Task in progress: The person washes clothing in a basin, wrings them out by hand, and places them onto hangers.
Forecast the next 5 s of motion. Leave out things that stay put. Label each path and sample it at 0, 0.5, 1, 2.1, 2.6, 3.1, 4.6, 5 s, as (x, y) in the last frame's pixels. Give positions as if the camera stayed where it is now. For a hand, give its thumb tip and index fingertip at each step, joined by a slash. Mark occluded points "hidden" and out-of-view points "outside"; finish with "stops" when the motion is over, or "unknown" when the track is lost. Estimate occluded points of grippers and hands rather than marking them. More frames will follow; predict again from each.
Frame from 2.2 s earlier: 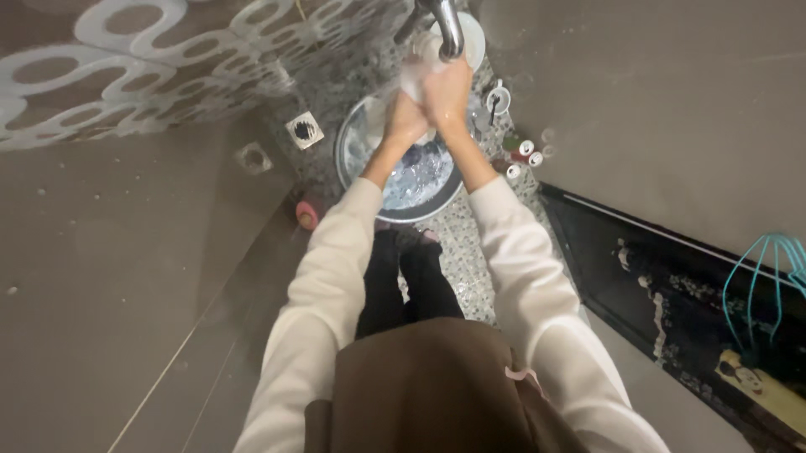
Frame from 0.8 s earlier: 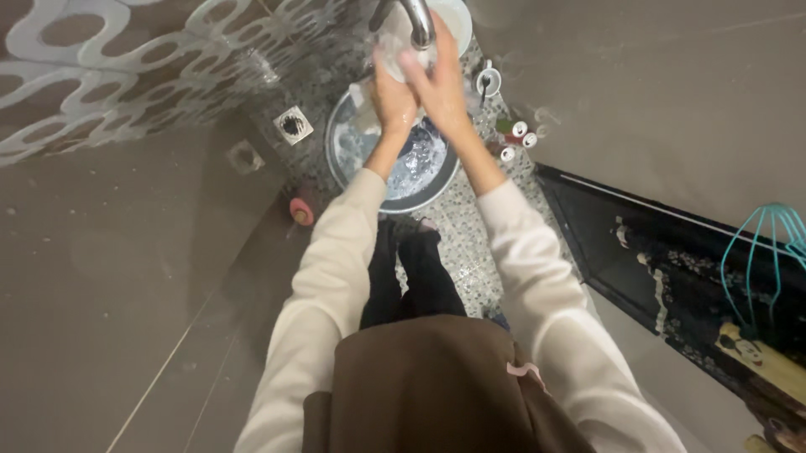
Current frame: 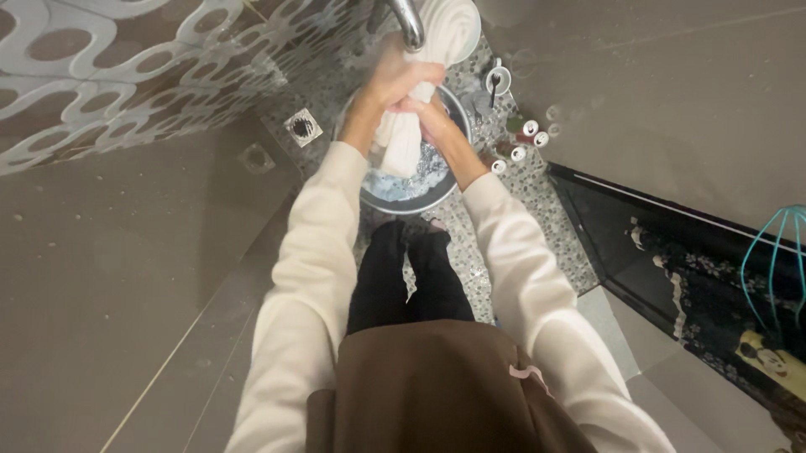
white long-sleeved shirt: (422, 82) (458, 57) (434, 49) (471, 66) (448, 42) (446, 61) (410, 98) (390, 104)
left hand: (443, 72)/(435, 46) (424, 129)/(429, 90) (427, 101)/(416, 83) (389, 50)/(409, 51) (383, 64)/(399, 58) (403, 66)/(398, 52) (419, 121)/(420, 86) (413, 107)/(410, 97)
right hand: (400, 107)/(395, 85) (434, 78)/(423, 59) (425, 58)/(419, 50) (449, 81)/(447, 47) (427, 59)/(436, 46) (416, 95)/(421, 77) (449, 59)/(390, 16) (396, 65)/(380, 31)

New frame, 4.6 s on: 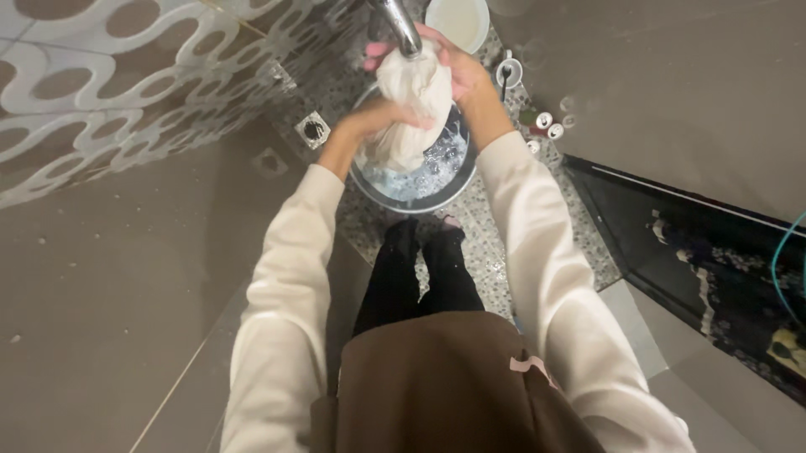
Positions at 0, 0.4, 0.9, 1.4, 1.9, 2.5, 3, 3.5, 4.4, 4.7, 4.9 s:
white long-sleeved shirt: (412, 98) (392, 105) (399, 120) (410, 96) (433, 110) (482, 141) (467, 139) (446, 113) (500, 135) (484, 118) (516, 113)
left hand: (424, 121)/(424, 84) (416, 106)/(414, 97) (388, 121)/(411, 116) (404, 113)/(427, 106) (451, 137)/(447, 108) (464, 174)/(487, 158) (478, 164)/(477, 126) (464, 132)/(447, 100) (490, 164)/(525, 115) (448, 187)/(472, 143) (449, 210)/(468, 180)
right hand: (446, 55)/(385, 16) (395, 65)/(378, 32) (407, 52)/(389, 45) (460, 44)/(373, 25) (433, 64)/(436, 49) (523, 123)/(499, 57) (471, 89)/(481, 81) (467, 96)/(493, 75) (439, 186)/(430, 163) (453, 192)/(441, 171) (455, 168)/(447, 145)

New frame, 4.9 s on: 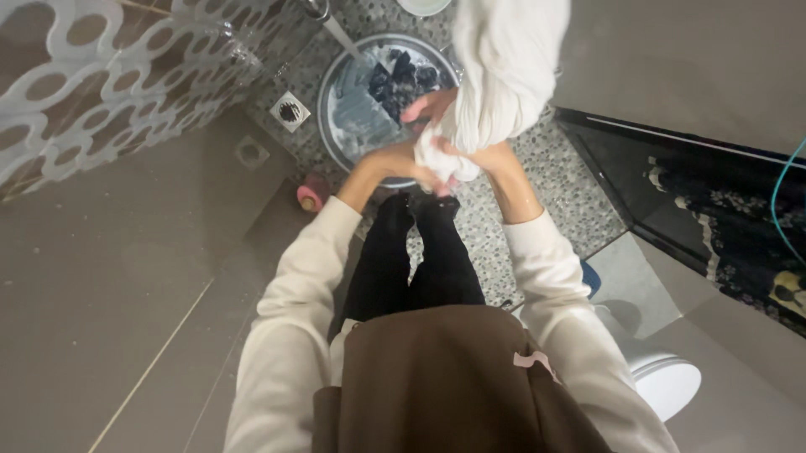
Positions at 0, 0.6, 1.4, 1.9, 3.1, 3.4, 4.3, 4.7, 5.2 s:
white long-sleeved shirt: (497, 76) (435, 70) (470, 69) (503, 80) (551, 108) (566, 112) (586, 101) (616, 150) (655, 166)
teal wire hanger: hidden hidden hidden hidden hidden (703, 64) (587, 162) (655, 243) (685, 288)
left hand: (439, 187)/(457, 153) (438, 156)/(439, 122) (411, 80)/(428, 82) outside (572, 114)/(567, 87) (590, 112)/(583, 76) (581, 98)/(582, 40) (592, 134)/(625, 75) (569, 194)/(596, 157)
right hand: (435, 145)/(424, 120) (430, 115)/(437, 84) (439, 117)/(458, 94) (465, 124)/(474, 102) (784, 72)/(785, 81) (778, 87)/(772, 94) (623, 136)/(618, 122) (693, 151)/(658, 116) (711, 191)/(722, 136)

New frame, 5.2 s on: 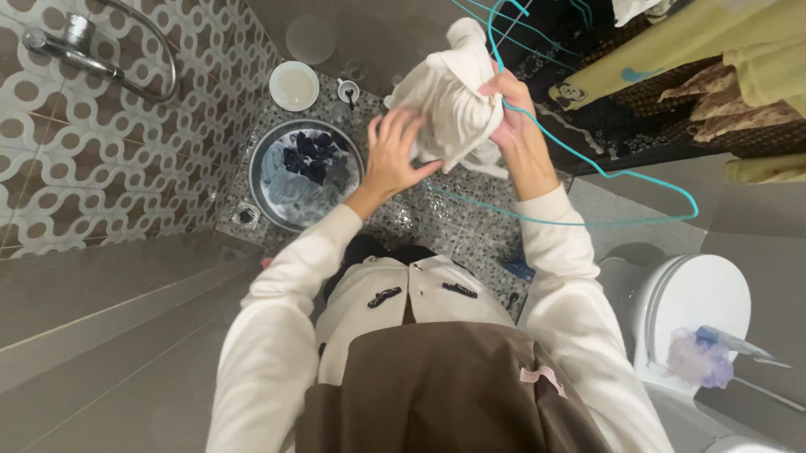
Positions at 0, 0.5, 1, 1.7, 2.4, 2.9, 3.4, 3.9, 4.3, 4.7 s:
white long-sleeved shirt: (453, 103) (468, 113) (429, 141) (465, 134) (418, 117) (451, 96) (515, 119) (555, 82) outside outside
teal wire hanger: (554, 170) (574, 180) (456, 136) (514, 139) (560, 100) (534, 53) (577, 61) (661, 12) outside outside
left hand: (435, 163)/(423, 126) (430, 110)/(425, 110) (483, 88)/(453, 86) (403, 104)/(431, 98) (437, 69)/(469, 51) (388, 17)/(405, 4) (515, 11)/(522, 23) outside outside outside
right hand: (485, 90)/(461, 56) (524, 102)/(507, 74) (464, 98)/(472, 103) (562, 111)/(556, 129) (659, 108)/(608, 117) (570, 55)/(561, 85) (636, 29)/(634, 58) outside outside outside

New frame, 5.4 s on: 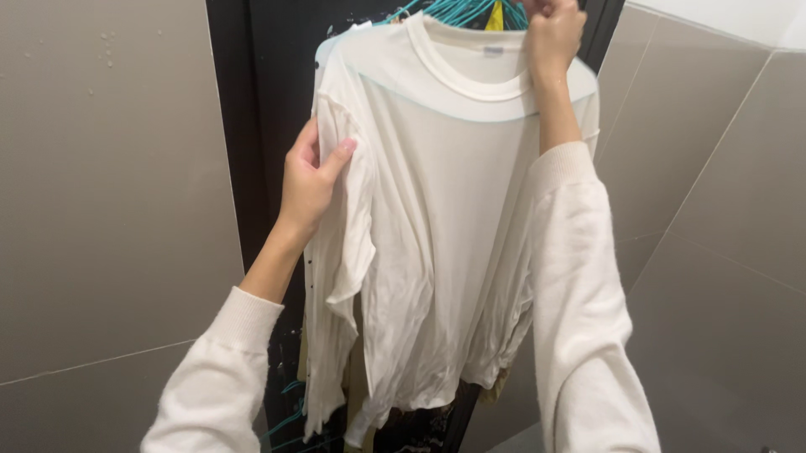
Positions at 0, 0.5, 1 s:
white long-sleeved shirt: (441, 208) (436, 221) (383, 252)
left hand: (351, 142)/(345, 112) (342, 205)/(343, 192) (280, 294)/(284, 276)
right hand: (539, 5)/(532, 6) (536, 22)/(558, 16) (384, 108)/(380, 118)

